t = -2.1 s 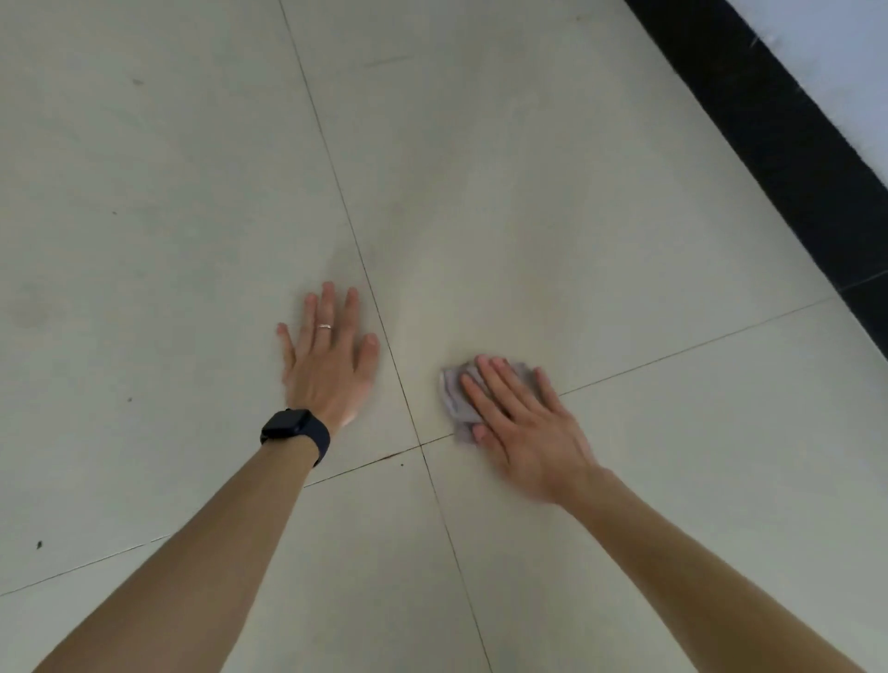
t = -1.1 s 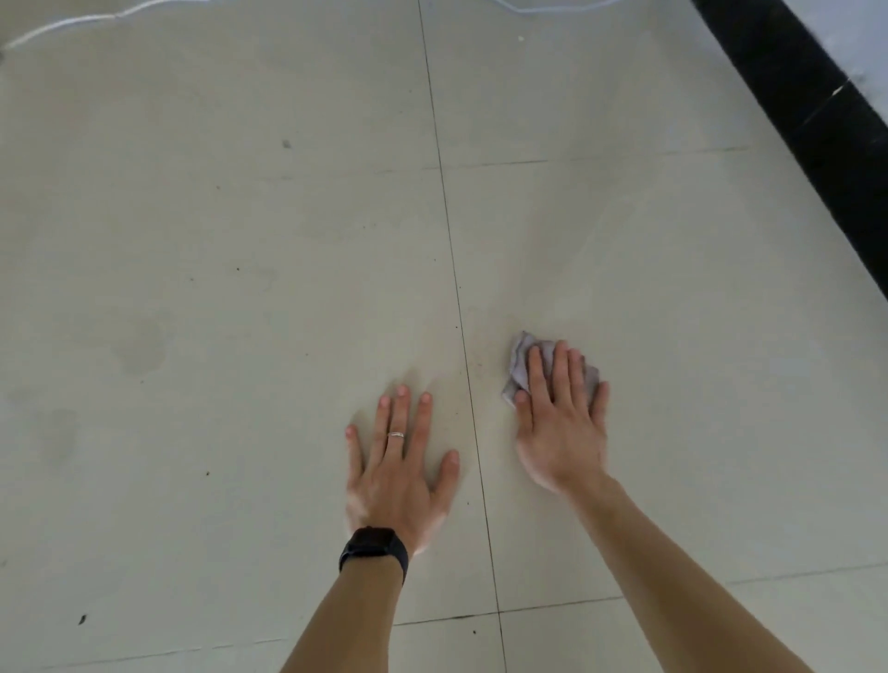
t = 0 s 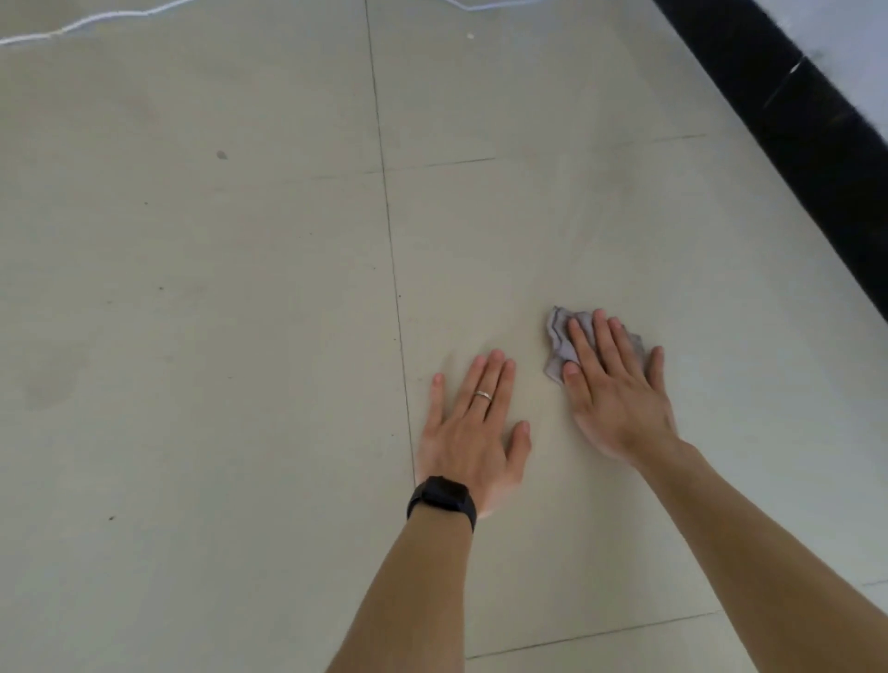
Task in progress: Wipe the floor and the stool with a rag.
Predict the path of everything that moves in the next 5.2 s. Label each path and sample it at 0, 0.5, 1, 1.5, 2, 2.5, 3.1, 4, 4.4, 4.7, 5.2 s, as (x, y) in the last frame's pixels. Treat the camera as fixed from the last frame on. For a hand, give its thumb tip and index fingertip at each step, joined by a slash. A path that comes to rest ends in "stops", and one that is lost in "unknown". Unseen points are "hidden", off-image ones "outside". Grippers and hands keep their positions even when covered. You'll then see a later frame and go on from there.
small gray rag: (588, 346) (585, 267) (718, 324) (725, 318) (791, 261) (723, 373) (865, 422) outside outside outside outside
left hand: (519, 421)/(503, 361) (523, 423)/(501, 362) (520, 422)/(501, 363) (667, 364)/(639, 304) (667, 363)/(635, 308) (664, 356)/(644, 298) (665, 358)/(642, 303) (795, 539)/(787, 466) (822, 572)/(792, 476) outside outside
right hand: (575, 361)/(579, 319) (571, 281)/(584, 248) (693, 341)/(714, 308) (704, 333)/(722, 291) (769, 270)/(790, 243) (712, 400)/(701, 352) (842, 442)/(852, 396) outside outside outside outside

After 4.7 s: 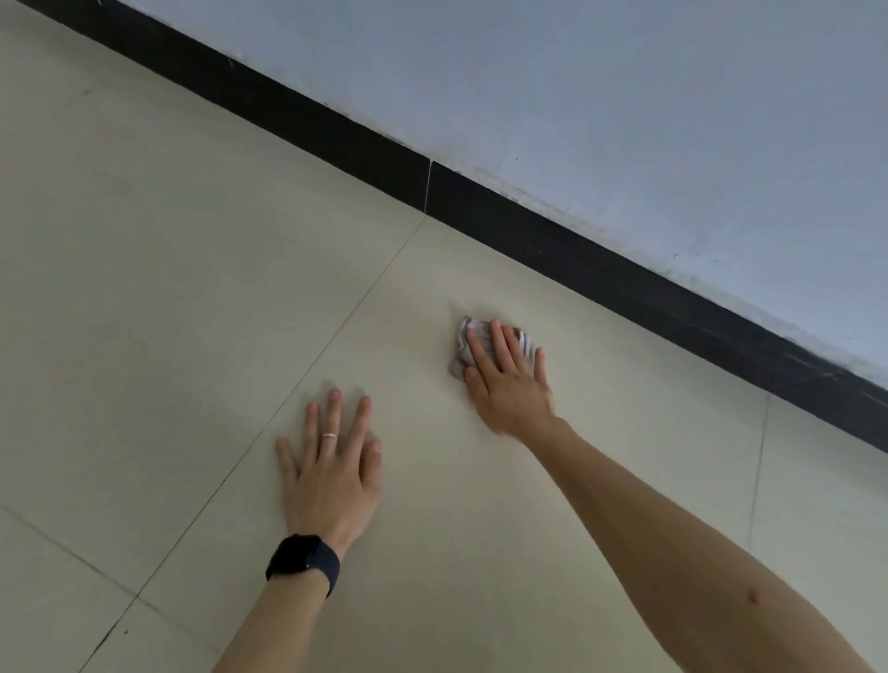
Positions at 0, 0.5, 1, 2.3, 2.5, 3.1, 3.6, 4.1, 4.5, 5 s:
small gray rag: (490, 348) (395, 466) (309, 485) outside outside hidden hidden hidden hidden hidden
left hand: (370, 440)/(366, 397) (269, 554)/(258, 503) outside/(163, 621) outside outside unknown
right hand: (472, 366)/(473, 330) (396, 500)/(377, 453) (300, 528)/(283, 478) outside outside unknown

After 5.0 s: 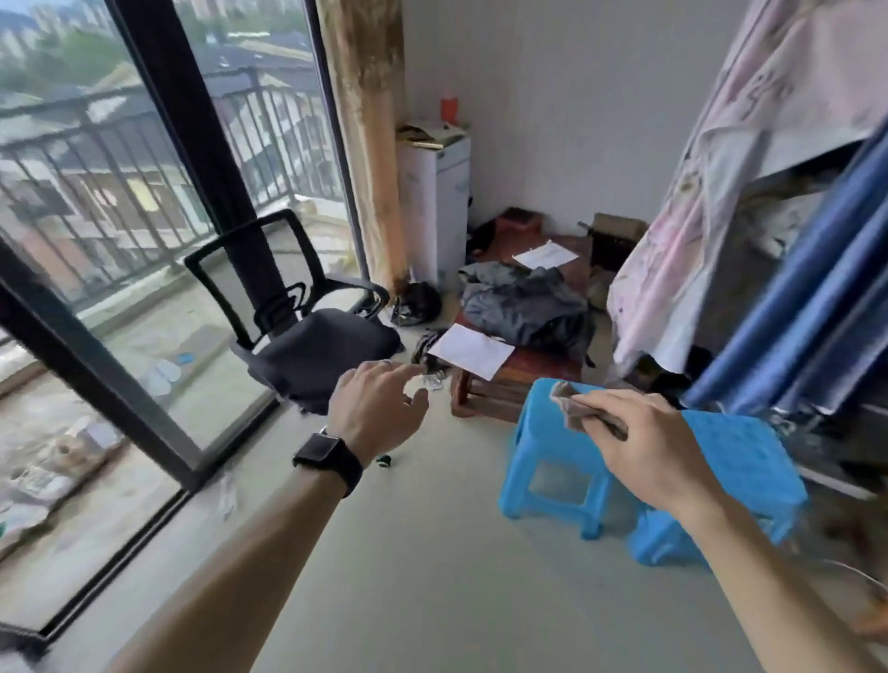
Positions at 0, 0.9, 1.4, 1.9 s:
small gray rag: (570, 405) (615, 424) (595, 419) (583, 399)
left hand: (423, 387)/(424, 365) (571, 387)/(570, 381) (561, 399)/(561, 397) (569, 412)/(564, 402)
right hand: (586, 426)/(571, 410) (625, 433)/(616, 424) (602, 420)/(595, 422) (590, 406)/(587, 397)

